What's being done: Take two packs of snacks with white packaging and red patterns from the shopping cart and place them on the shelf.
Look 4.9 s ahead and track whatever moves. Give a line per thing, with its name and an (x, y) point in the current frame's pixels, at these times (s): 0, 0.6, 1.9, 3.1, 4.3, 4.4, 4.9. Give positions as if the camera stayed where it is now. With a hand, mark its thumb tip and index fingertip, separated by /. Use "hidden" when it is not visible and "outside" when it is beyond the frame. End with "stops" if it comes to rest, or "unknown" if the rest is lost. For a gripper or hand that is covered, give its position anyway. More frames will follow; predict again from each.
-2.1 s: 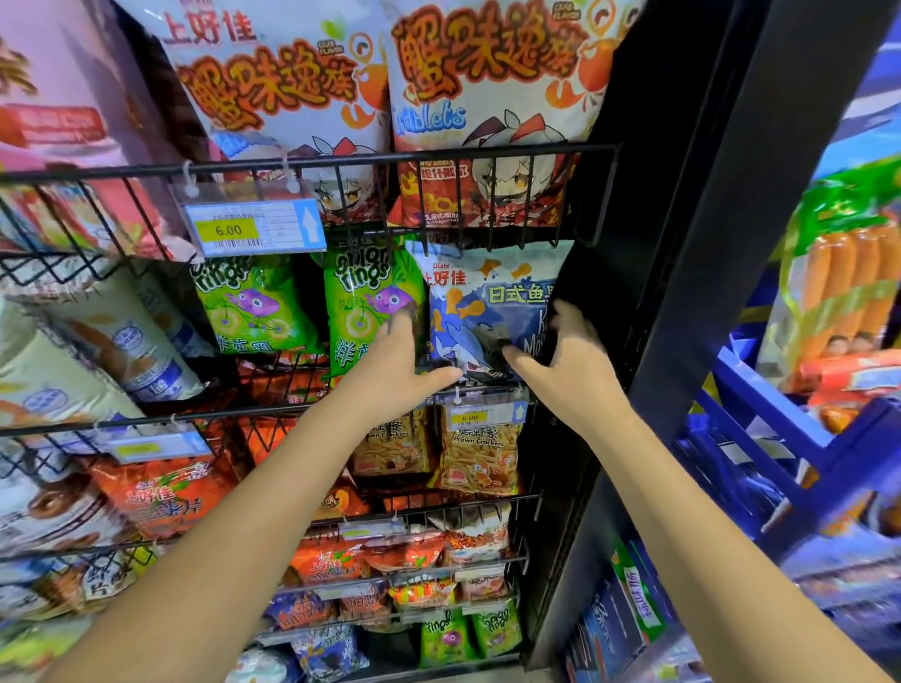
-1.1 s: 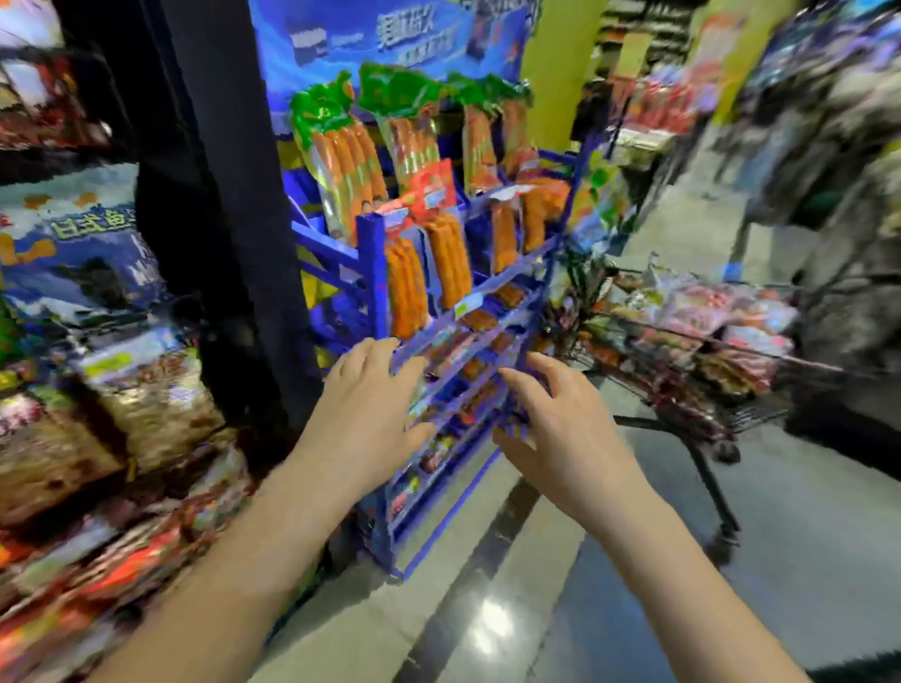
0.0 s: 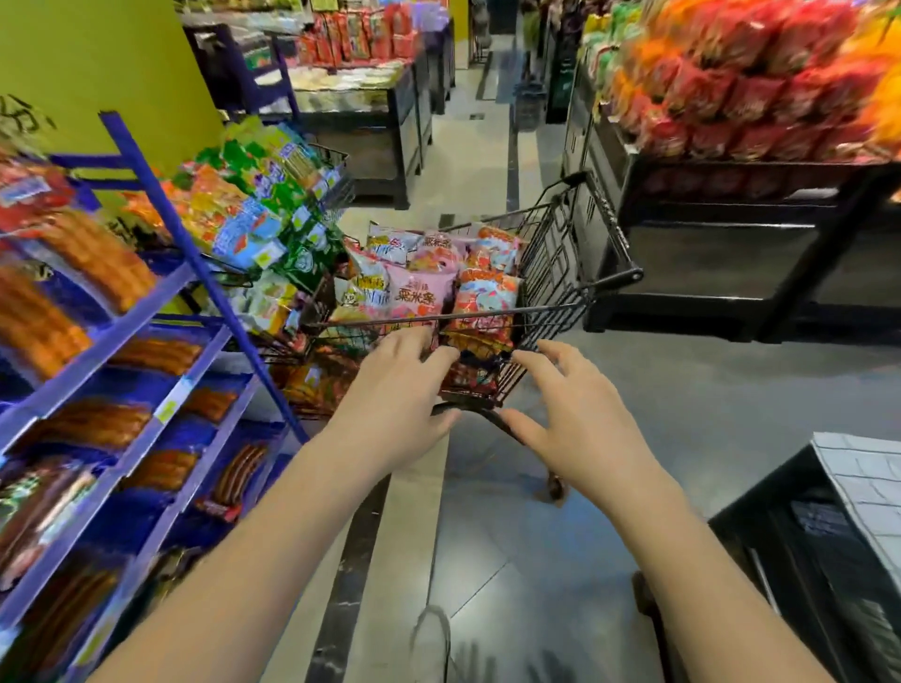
white and red crab snack bag: (483, 306) (483, 306) (487, 301) (440, 225) (396, 184) (388, 187) (353, 238)
white and red crab snack bag: (494, 252) (494, 252) (494, 252) (493, 253) (471, 178) (465, 178) (413, 207)
left hand: (464, 407)/(454, 342) (449, 275)/(446, 242) (492, 309)/(475, 318) (444, 223)/(412, 230) (398, 186)/(384, 200) (388, 182)/(375, 201) (347, 237)/(331, 246)
right hand: (506, 412)/(519, 352) (482, 284)/(496, 257) (502, 265)/(508, 255) (488, 244)/(508, 268) (471, 166)/(477, 173) (467, 168)/(467, 171) (416, 193)/(407, 196)

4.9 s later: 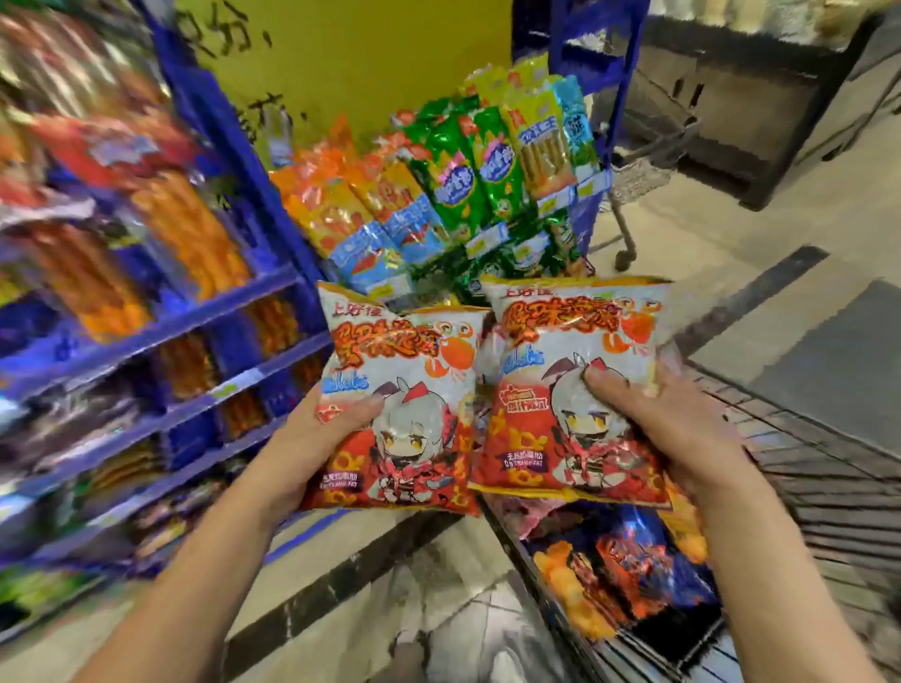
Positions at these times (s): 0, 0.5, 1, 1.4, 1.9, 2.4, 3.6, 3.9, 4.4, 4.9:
white and red crab snack bag: (398, 407) outside outside hidden hidden hidden outside hidden outside outside
white and red crab snack bag: (574, 391) (227, 478) outside outside outside outside outside outside outside outside
left hand: (384, 402)/(386, 380) outside unknown
right hand: (590, 380)/(593, 353) (163, 492)/(210, 418) outside unknown

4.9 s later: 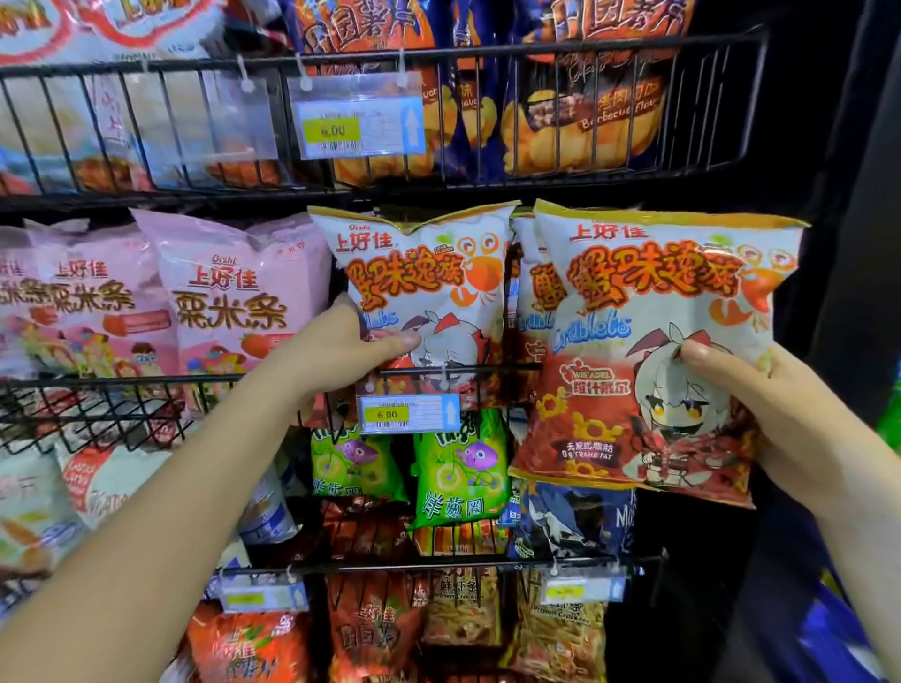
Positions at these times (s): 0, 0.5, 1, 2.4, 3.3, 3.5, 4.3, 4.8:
white and red crab snack bag: (652, 352) (657, 358) (625, 253) (609, 247) (603, 274) (599, 281) (601, 285) (617, 294)
left hand: (418, 336)/(396, 307) (415, 339)/(348, 286) (606, 261)/(545, 226) (561, 342)/(515, 339) (585, 307)/(547, 253) (589, 308)/(538, 248) (585, 333)/(535, 272) (625, 381)/(558, 273)
right hand: (690, 352)/(659, 315) (697, 357)/(667, 323) (664, 254)/(640, 227) (623, 324)/(656, 270) (624, 308)/(665, 266) (621, 311)/(664, 265) (628, 323)/(673, 301) (703, 392)/(727, 321)

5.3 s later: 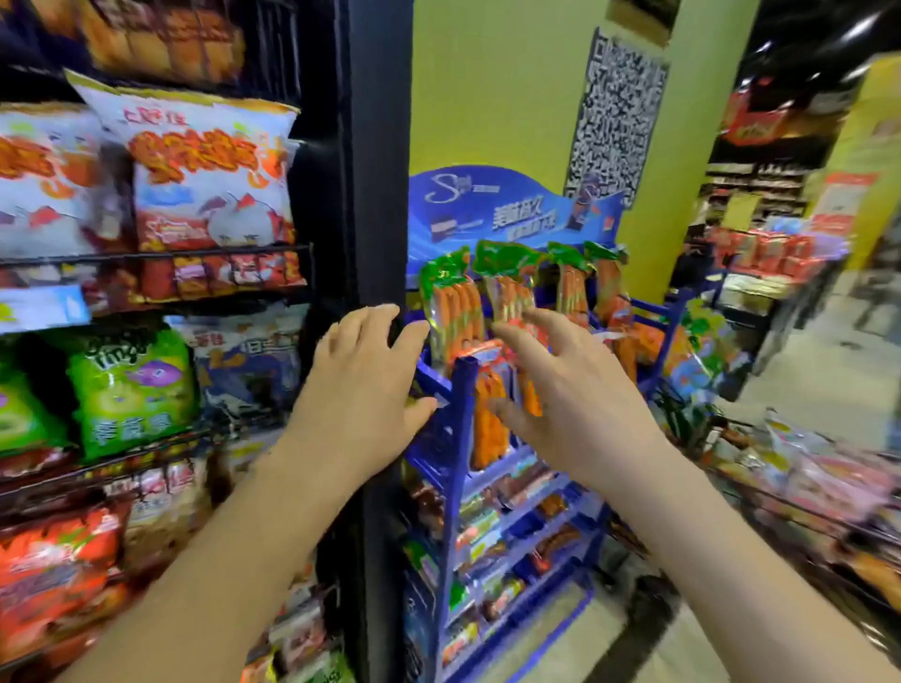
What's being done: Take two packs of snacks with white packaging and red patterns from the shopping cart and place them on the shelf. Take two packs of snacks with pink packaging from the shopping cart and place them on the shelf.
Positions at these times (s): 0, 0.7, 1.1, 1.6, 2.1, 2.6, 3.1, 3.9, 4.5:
pink corn stick snack bag: (831, 500) (831, 500) (831, 500) (831, 500) (831, 500) (831, 500) (838, 503) (848, 451) (830, 423)
left hand: (437, 403)/(423, 323) outside outside (874, 477)/(868, 453) (845, 473)/(841, 456) (829, 500)/(807, 483) (845, 520)/(802, 490) (851, 462)/(821, 448) (839, 420)/(791, 422)
right hand: (494, 407)/(502, 330) outside outside outside (884, 482)/(892, 474) (885, 487)/(883, 481) (890, 490)/(892, 486) (893, 477)/outside (852, 468)/(857, 477)

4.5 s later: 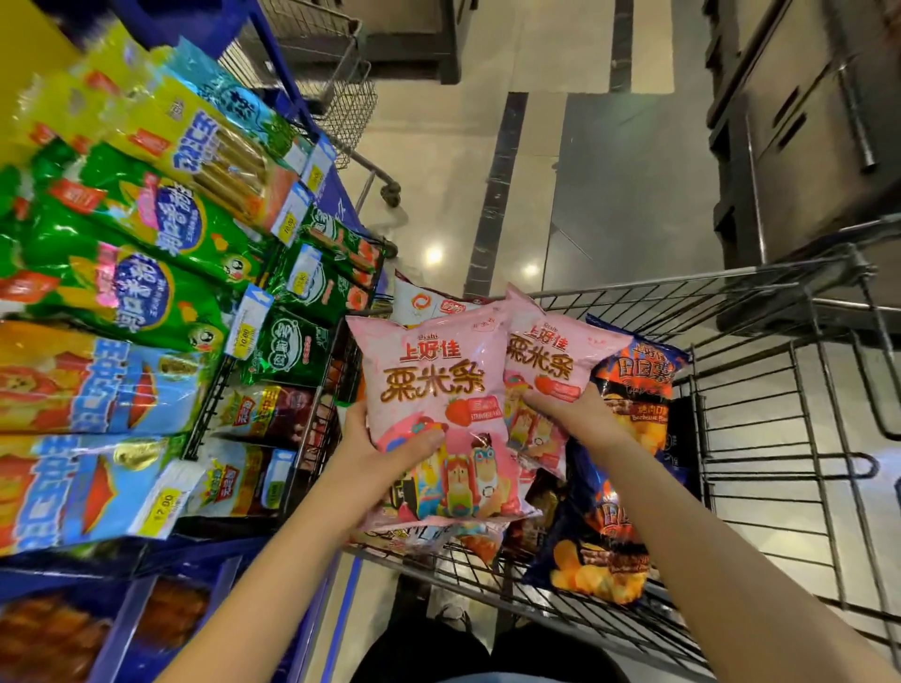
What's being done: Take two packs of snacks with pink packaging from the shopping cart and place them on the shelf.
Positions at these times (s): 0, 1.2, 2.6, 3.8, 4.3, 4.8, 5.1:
pink corn stick snack bag: (436, 418) (275, 532) hidden hidden hidden hidden hidden
pink corn stick snack bag: (549, 380) (520, 409) hidden hidden hidden hidden hidden
left hand: (440, 439)/(393, 394) (247, 551)/(254, 460) unknown
right hand: (521, 399)/(537, 380) (525, 418)/(519, 376) unknown

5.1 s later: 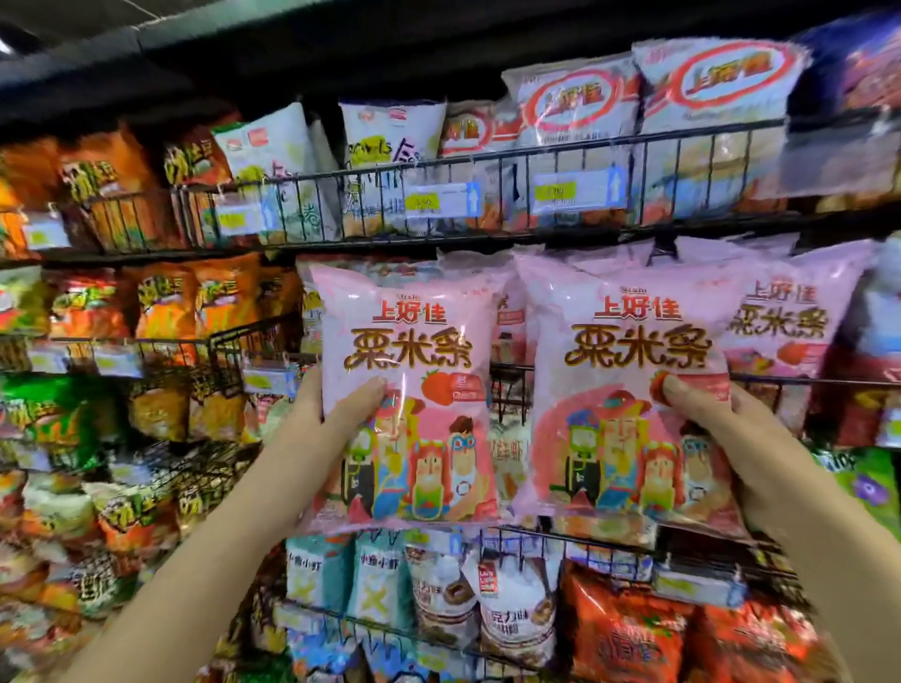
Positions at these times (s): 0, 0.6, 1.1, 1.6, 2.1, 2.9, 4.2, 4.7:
pink corn stick snack bag: (405, 397) (394, 329) (404, 301) (414, 308) (419, 317) (425, 328) (433, 284) (454, 315)
pink corn stick snack bag: (633, 391) (575, 327) (594, 251) (592, 296) (597, 318) (587, 327) (573, 321) (573, 321)
left hand: (383, 373)/(358, 363) (375, 312)/(372, 303) (380, 285)/(380, 274) (393, 296)/(392, 281) (396, 306)/(395, 293) (398, 319)/(403, 306) (408, 311)/(400, 277) (440, 323)/(427, 306)
right hand: (659, 390)/(634, 388) (595, 337)/(604, 330) (616, 260)/(615, 261) (609, 314)/(624, 291) (604, 333)/(620, 335) (600, 350)/(613, 329) (449, 322)/(471, 283) (462, 326)/(497, 320)

